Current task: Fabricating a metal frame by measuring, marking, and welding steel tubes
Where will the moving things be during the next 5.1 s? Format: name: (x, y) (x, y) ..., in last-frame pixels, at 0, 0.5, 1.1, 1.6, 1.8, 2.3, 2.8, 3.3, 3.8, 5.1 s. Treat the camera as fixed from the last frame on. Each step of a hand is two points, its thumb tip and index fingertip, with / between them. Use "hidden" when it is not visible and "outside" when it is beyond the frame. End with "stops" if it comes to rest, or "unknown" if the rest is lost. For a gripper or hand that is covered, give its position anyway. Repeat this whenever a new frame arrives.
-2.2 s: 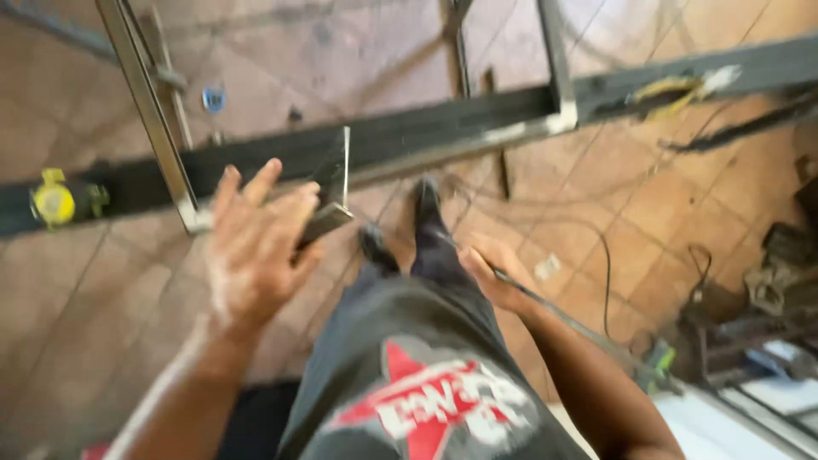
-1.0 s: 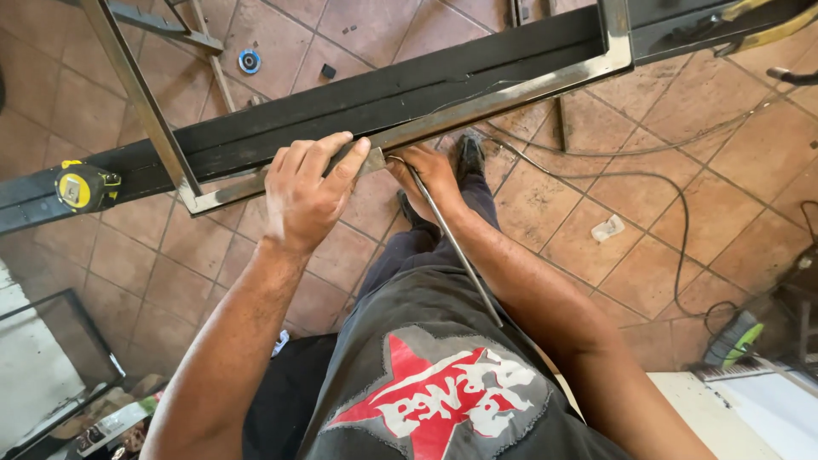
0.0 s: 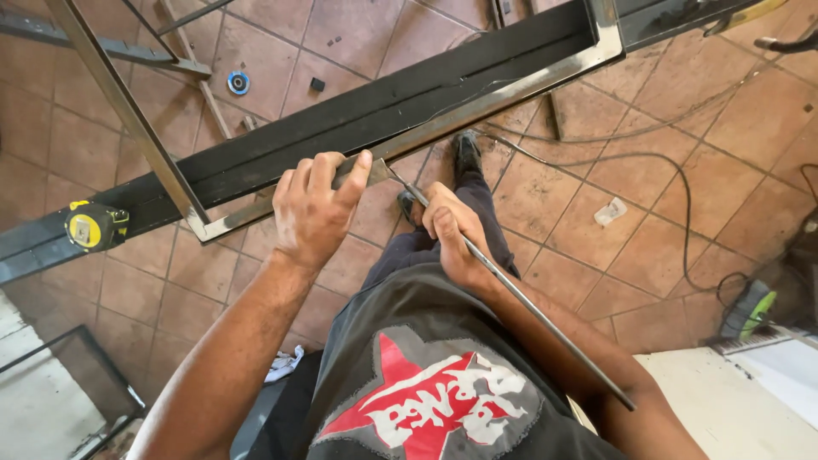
triangular metal try square: (366, 171) (363, 169) (362, 174) (363, 168) (360, 192) (628, 190) outside outside (458, 218) outside
long pointed steel rod: (511, 287) (519, 291) (521, 291) (660, 272) (692, 318) outside outside outside (489, 74) outside
left hand: (353, 175)/(365, 157) (353, 175)/(364, 154) (356, 178)/(367, 155) (352, 171)/(361, 154) (341, 193)/(331, 172) (603, 171)/(612, 134) outside outside (406, 225)/(403, 204) outside
right hand: (451, 211)/(435, 237) (449, 197)/(439, 229) (443, 193)/(432, 231) (544, 163)/(507, 206) (573, 229)/(558, 257) (789, 162)/(766, 153) outside outside (613, 124)/(587, 114) outside/(7, 247)

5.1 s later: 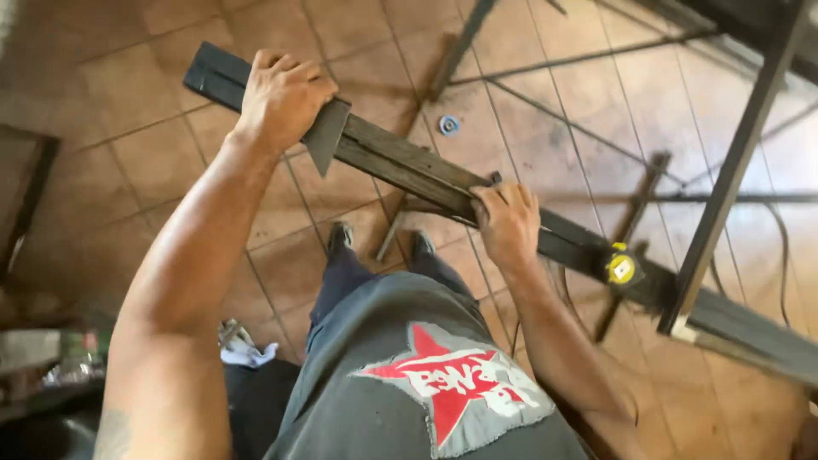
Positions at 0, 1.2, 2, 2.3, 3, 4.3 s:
left hand: (334, 91)/(324, 97) outside outside outside outside outside
right hand: (474, 201)/(478, 195) outside outside outside outside outside

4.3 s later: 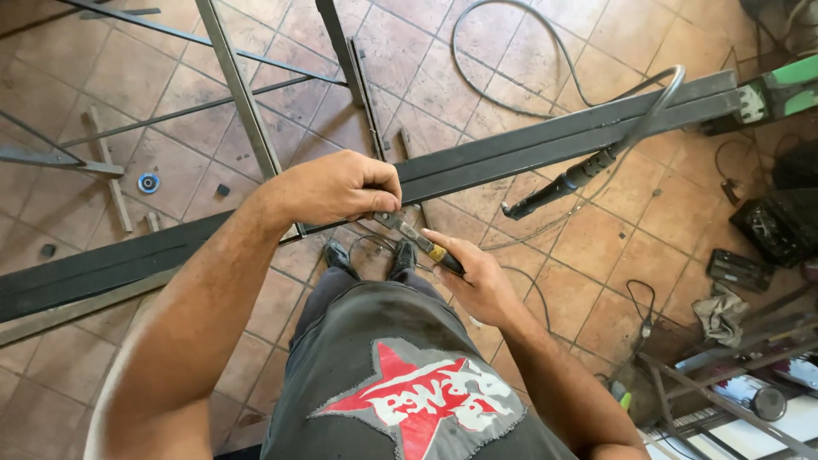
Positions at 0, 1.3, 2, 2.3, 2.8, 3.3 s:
yellow-handled pliers: (424, 243) (429, 247) (426, 277) (329, 343) (242, 378) (444, 276)
left hand: (400, 207)/(400, 211) (392, 243)/(409, 218) (403, 272)/(405, 257) (323, 354)/(311, 299) (270, 391)/(258, 332) (466, 314)/(452, 251)
right hand: (437, 272)/(424, 232) (438, 273)/(425, 232) (424, 290)/(405, 232) (339, 401)/(316, 322) (209, 424)/(215, 350) (503, 242)/(506, 228)

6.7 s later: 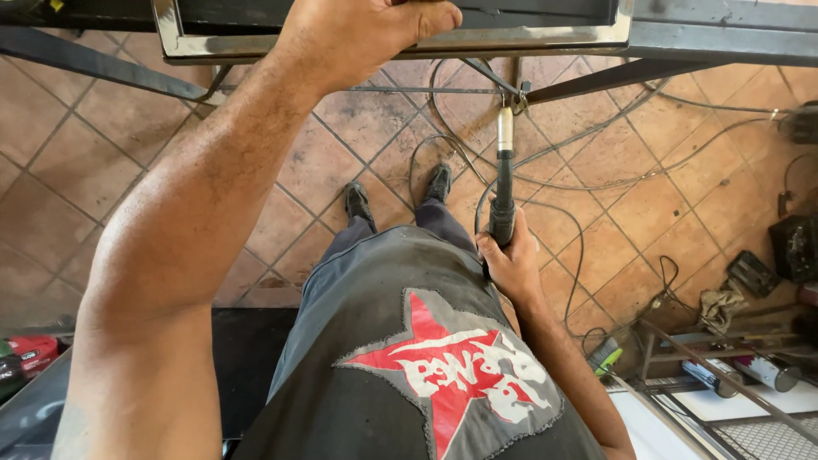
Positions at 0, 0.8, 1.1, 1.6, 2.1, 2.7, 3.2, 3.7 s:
yellow-handled pliers: hidden (415, 3) (425, 5) outside stops
black MIG welding torch: (504, 198) (492, 195) (461, 155) (443, 138) (451, 138) (445, 140) stops
left hand: (456, 14)/(434, 6) (452, 17)/(433, 0) (452, 29)/(425, 5) (455, 30)/outside stops
right hand: (482, 234)/(490, 203) (475, 230)/(483, 216) (463, 191)/(464, 171) (449, 173)/(451, 157) (454, 168)/(456, 157) (450, 170)/(454, 161) (450, 170)/(455, 163) (451, 170)/(455, 171)

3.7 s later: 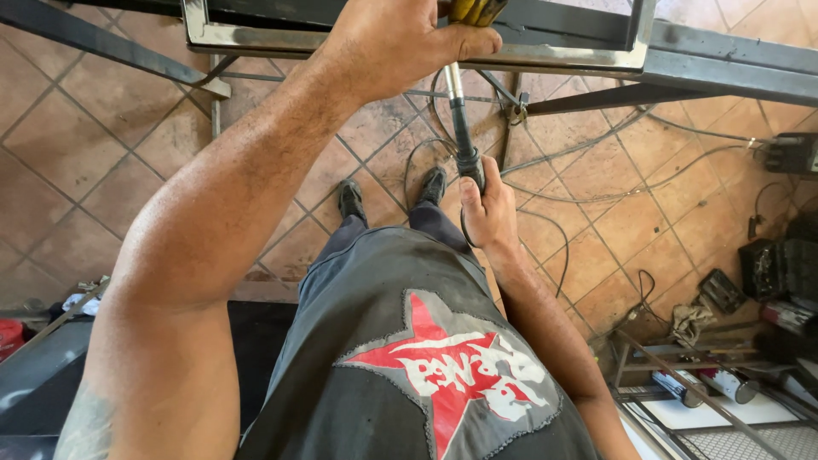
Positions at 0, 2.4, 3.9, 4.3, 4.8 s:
yellow-handled pliers: (476, 11) (474, 11) hidden outside (562, 150)
black MIG welding torch: (465, 149) (463, 153) (490, 185) (517, 199) (793, 128)
left hand: (494, 42)/(461, 6) (489, 45)/(438, 29) unknown
right hand: (467, 179)/(468, 180) (462, 178)/(467, 185) (468, 215)/(487, 211) (492, 227)/(512, 213) (774, 104)/(751, 67)

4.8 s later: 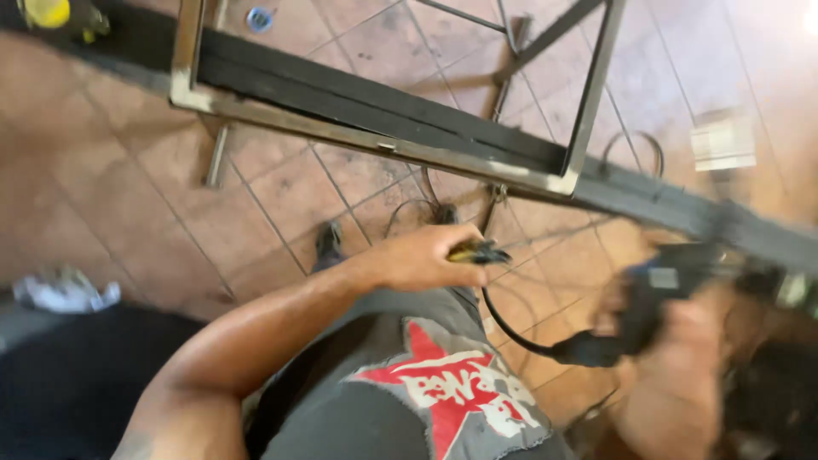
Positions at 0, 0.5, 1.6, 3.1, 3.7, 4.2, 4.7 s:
yellow-handled pliers: (476, 254) (563, 225) (445, 110) (454, 64) (404, 87) (343, 76) (343, 76)
black MIG welding torch: (665, 284) (678, 95) (603, 88) (603, 88) (603, 88) (603, 88) (717, 93)
left hand: (486, 274)/(479, 257) (558, 258)/(542, 228) (461, 152)/(473, 181) (461, 151)/(475, 178) (467, 146)/(473, 171) (480, 224)/(483, 224) (506, 257)/(510, 257)
right hand: (658, 256)/(649, 217) (679, 67)/(674, 73) (487, 105)/(476, 123) (493, 99)/(479, 129) (439, 103)/(417, 70) (580, 44)/(599, 8) (686, 74)/(695, 58)

